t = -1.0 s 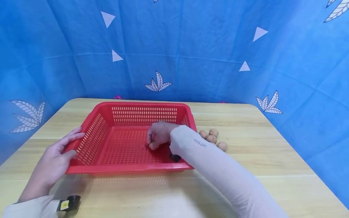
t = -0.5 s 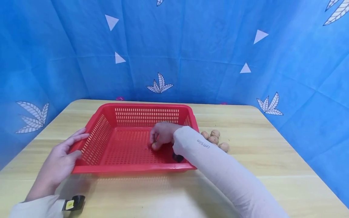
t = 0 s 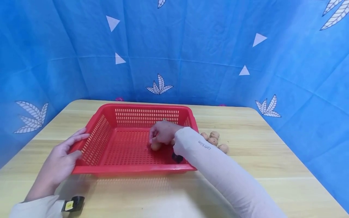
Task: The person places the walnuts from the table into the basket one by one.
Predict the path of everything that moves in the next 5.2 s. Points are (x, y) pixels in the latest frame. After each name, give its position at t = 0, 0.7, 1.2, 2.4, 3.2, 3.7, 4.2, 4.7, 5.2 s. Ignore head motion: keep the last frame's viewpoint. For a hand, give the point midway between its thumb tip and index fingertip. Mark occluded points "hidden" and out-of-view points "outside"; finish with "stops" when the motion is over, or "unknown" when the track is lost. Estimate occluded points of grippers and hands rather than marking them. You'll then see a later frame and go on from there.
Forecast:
brown walnut: (215, 135) (215, 135) (215, 135) (214, 134) (209, 121) (200, 111) (189, 107) (174, 106) (165, 106)
right hand: (147, 145) (147, 122) (191, 109) (210, 136) (204, 119) (195, 108) (185, 103) (170, 102) (159, 101)

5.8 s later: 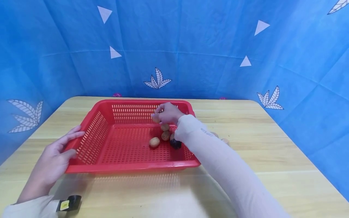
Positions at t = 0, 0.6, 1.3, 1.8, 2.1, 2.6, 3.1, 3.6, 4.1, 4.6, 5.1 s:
brown walnut: (156, 118) (154, 131) (155, 134) stops
brown walnut: (204, 132) (204, 132) (204, 132) (204, 132) (204, 132) (204, 132) (204, 132) (205, 131) (204, 127) (204, 116) (198, 108)
right hand: (151, 117) (147, 132) (146, 133) (144, 118) (154, 101) (191, 97) (206, 117) (200, 127) (199, 125) (199, 112) (194, 103)

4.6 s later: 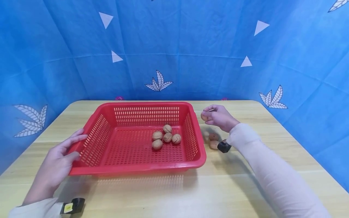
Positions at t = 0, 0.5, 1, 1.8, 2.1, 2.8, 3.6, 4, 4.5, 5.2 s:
brown walnut: (205, 116) (199, 108) (190, 105) (173, 103) (165, 103) (161, 117) (158, 126) (156, 130) stops
right hand: (201, 113) (195, 104) (187, 99) (169, 97) (162, 98) (155, 116) (150, 130) (149, 129) (151, 113) (177, 92)

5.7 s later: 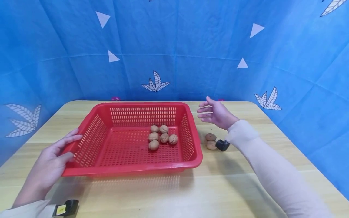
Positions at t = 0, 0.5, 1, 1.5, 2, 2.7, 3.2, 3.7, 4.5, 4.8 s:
brown walnut: (224, 144) (224, 144) (223, 144) (221, 134) (216, 122) (199, 112) (191, 108) (179, 105) (157, 101) (152, 113)
right hand: (201, 102) (215, 127) (218, 143) (218, 132) (213, 119) (196, 106) (187, 103) (175, 99) (152, 97) (146, 110)

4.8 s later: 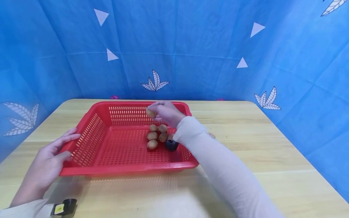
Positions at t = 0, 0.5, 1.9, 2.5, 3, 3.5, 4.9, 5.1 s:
brown walnut: (151, 113) (143, 130) (141, 146) stops
right hand: (145, 110) (136, 130) (134, 148) (128, 135) (138, 107) (173, 96) (206, 134) (205, 134)

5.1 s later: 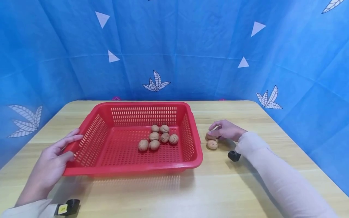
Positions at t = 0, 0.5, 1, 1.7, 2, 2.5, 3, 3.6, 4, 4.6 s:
brown walnut: (211, 136) (212, 127) hidden hidden hidden (199, 124) (201, 114) (193, 106) (182, 105) (161, 108)
right hand: (206, 133) (206, 123) (189, 134) (191, 144) (192, 139) (194, 125) (197, 112) (188, 102) (176, 101) (155, 102)

